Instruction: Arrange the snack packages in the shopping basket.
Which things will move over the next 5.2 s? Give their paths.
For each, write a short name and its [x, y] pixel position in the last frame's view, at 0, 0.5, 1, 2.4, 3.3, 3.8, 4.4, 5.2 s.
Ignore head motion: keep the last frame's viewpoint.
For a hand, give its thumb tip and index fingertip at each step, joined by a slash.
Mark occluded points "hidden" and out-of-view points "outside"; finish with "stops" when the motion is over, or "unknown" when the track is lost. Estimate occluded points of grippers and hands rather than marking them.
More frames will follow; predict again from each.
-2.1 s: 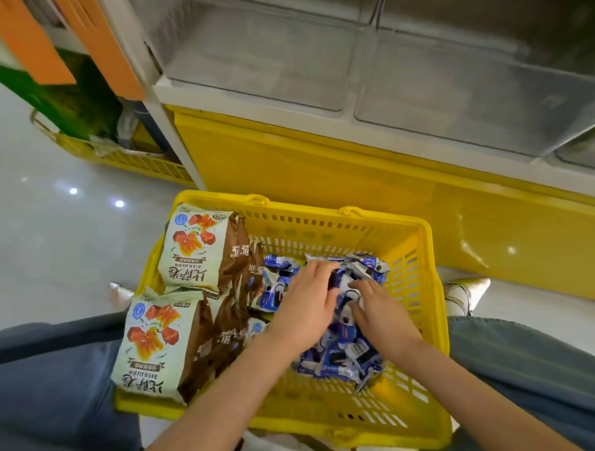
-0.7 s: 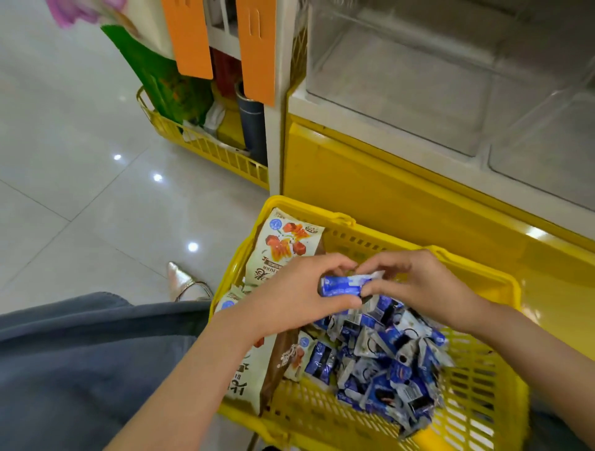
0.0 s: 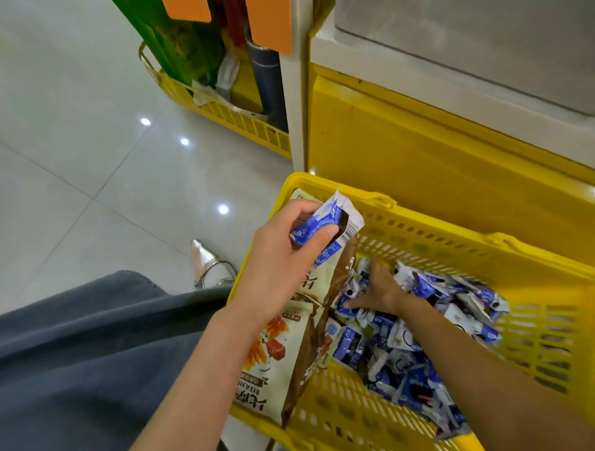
small blue and white cookie packet: [327, 226] [335, 226] [370, 257] hidden hidden hidden hidden hidden
small blue and white cookie packet: hidden hidden hidden hidden [363, 303] [371, 309] [457, 365] hidden
left hand: [335, 221]/[338, 208] [345, 226]/[345, 210] [383, 261]/[384, 241] [373, 312]/[376, 308] [374, 312]/[355, 293] [387, 322]/[365, 304] [457, 385]/[453, 340] [252, 251]/[248, 228]
right hand: [341, 304]/[368, 253] [346, 308]/[365, 279] [353, 324]/[344, 287] [425, 357]/[426, 322] [454, 318]/[459, 301] [459, 331]/[471, 311] [433, 393]/[463, 313] [403, 353]/[400, 319]

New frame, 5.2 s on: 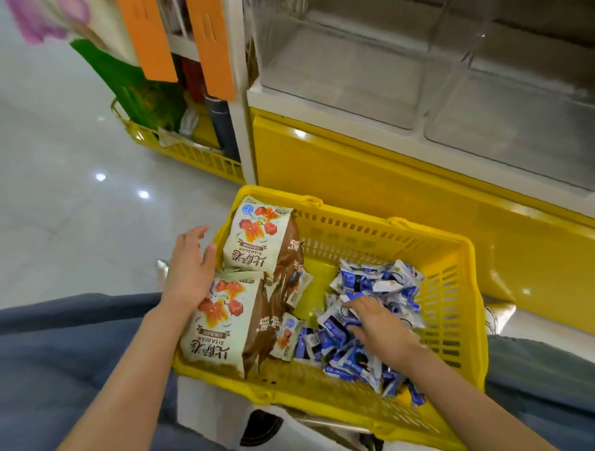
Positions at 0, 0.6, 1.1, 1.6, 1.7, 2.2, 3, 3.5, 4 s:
small blue and white cookie packet: hidden [302, 340] [305, 345] [313, 325] [330, 317] [371, 307] hidden hidden hidden
small blue and white cookie packet: hidden hidden hidden hidden hidden hidden hidden [322, 282] [322, 301]
left hand: [213, 242]/[209, 228] [216, 241]/[227, 246] [216, 240]/[226, 244] [214, 241]/[213, 234] [200, 235]/[200, 221] [345, 306]/[335, 291] [313, 324]/[317, 318] [334, 276]/[335, 284] [327, 289]/[323, 280]
right hand: [344, 320]/[340, 296] [304, 348]/[305, 323] [307, 345]/[314, 340] [314, 334]/[318, 315] [332, 328]/[339, 312] [374, 312]/[372, 289] [325, 346]/[322, 340] [386, 286]/[389, 280] [333, 338]/[320, 324]

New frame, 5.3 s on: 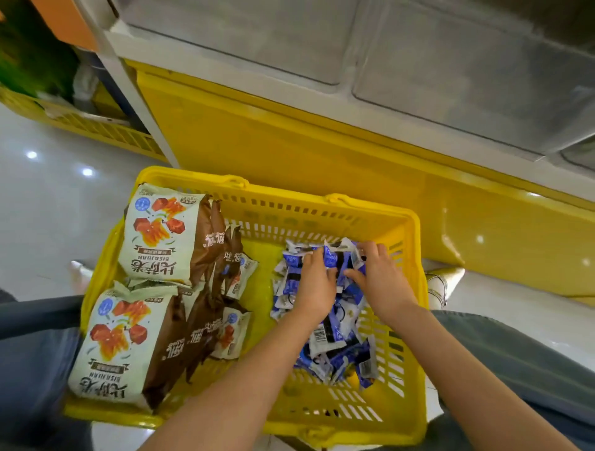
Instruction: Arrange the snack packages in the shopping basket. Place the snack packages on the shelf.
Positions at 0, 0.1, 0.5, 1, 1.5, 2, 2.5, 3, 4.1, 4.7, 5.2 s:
cream and brown pizza roll bag: [167, 234] [167, 234] [167, 234] [167, 234] [159, 230] [128, 300] [42, 228] [39, 238] outside outside outside
cream and brown pizza roll bag: [125, 344] [125, 344] [125, 344] [125, 344] [125, 344] [125, 344] [128, 348] [145, 335] outside outside outside
small blue and white cookie packet: [327, 258] [331, 261] [332, 263] [315, 279] hidden hidden hidden hidden hidden hidden hidden
left hand: [331, 263]/[321, 245] [326, 267]/[320, 250] [319, 272]/[318, 251] [88, 254]/[79, 230] [101, 268]/[113, 256] [125, 336]/[123, 240] [38, 253]/outside [45, 268]/outside outside outside outside
right hand: [345, 266]/[357, 244] [349, 273]/[354, 248] [361, 260]/[372, 240] [201, 244]/[230, 221] [164, 239]/[191, 227] [61, 302]/[14, 262] [129, 318]/[171, 285] [135, 364]/[172, 324] outside outside outside

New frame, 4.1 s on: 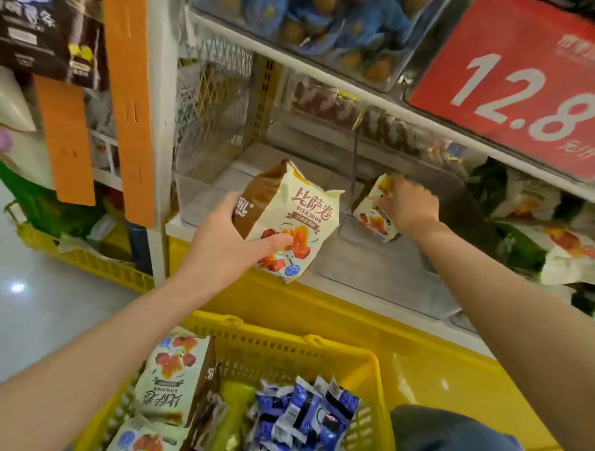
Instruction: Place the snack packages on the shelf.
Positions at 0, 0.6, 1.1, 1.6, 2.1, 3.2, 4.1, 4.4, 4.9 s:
cream and brown pizza roll bag: [288, 221] [294, 192] [300, 200] [339, 287] [448, 212] [408, 202] [415, 201] stops
cream and brown pizza roll bag: [378, 208] [374, 179] [372, 178] [372, 184] stops
cream and brown pizza roll bag: [147, 438] [147, 438] [147, 438] [147, 438] [147, 438] [147, 438] [147, 438] [147, 438] outside
left hand: [295, 239]/[268, 208] [296, 200]/[278, 181] [301, 204]/[280, 187] [353, 292]/[338, 250] [403, 245]/[399, 232] [388, 251]/[382, 262] [168, 344]/[168, 328] [123, 399]/[123, 406] [123, 392]/[124, 399]
right hand: [377, 196]/[390, 177] [365, 178]/[376, 153] [366, 166]/[382, 147] [342, 294]/[343, 234] [442, 214]/[480, 177] [406, 188]/[417, 175] [289, 360]/[291, 345] [197, 412]/[211, 407] outside/[188, 429]

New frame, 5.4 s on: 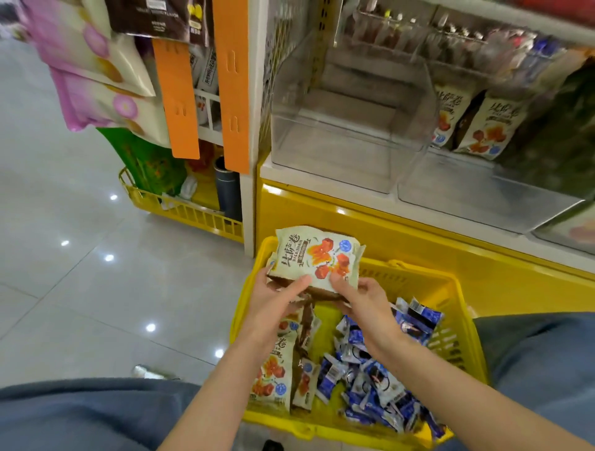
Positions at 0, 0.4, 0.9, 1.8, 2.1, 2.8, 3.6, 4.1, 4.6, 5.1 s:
cream and brown pizza roll bag: [316, 262] [302, 265] [242, 253] [344, 229] [404, 177] [397, 133] [404, 136] [413, 139] [490, 172] [520, 146]
cream and brown pizza roll bag: [293, 321] [293, 321] [285, 291] [423, 259] [584, 142] [461, 140] [447, 123] stops
left hand: [316, 278]/[292, 262] [293, 267]/[282, 252] [247, 250]/[225, 240] [355, 221]/[324, 200] [417, 177]/[387, 148] [410, 122]/[377, 108] [419, 124]/[389, 112] [426, 118]/[385, 110] [510, 168]/[492, 126] [485, 166]/[466, 174]
right hand: [328, 276]/[338, 277] [324, 254]/[333, 242] [298, 279]/[314, 278] [425, 251]/[434, 240] [581, 129]/outside [447, 127]/[481, 98] [446, 127]/[468, 113] [484, 94]/[498, 80] [504, 179]/[512, 142] [517, 140]/[548, 108]

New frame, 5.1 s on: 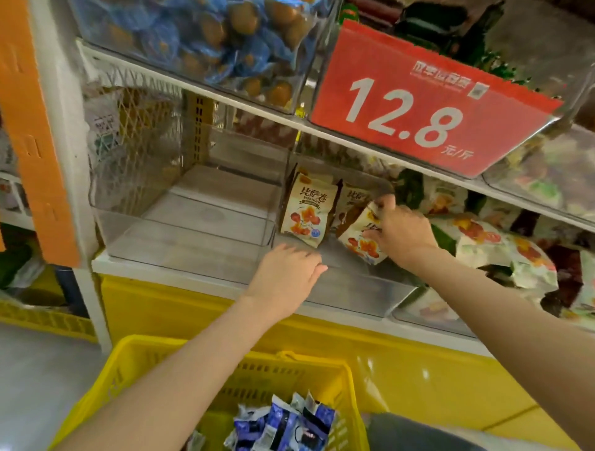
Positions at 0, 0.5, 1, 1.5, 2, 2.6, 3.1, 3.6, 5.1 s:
cream and brown pizza roll bag: [368, 232] [356, 223] [351, 229] stops
cream and brown pizza roll bag: outside outside outside outside outside outside [85, 421] [39, 397] [218, 235]
cream and brown pizza roll bag: [141, 439] [141, 439] [141, 439] [141, 439] [141, 439] [141, 439] [141, 439] [133, 443] [314, 208]
left hand: [328, 260]/[319, 264] [318, 262]/[315, 269] [319, 266]/[320, 255] [208, 351]/[211, 330] outside outside [103, 413]/[107, 384] [60, 393]/[39, 381] [230, 228]/[216, 224]
right hand: [363, 228]/[382, 201] [358, 215]/[359, 184] [345, 241]/[346, 226] [264, 384]/[265, 365] outside outside [152, 382]/[145, 373] [149, 424]/[170, 416] [318, 211]/[340, 191]

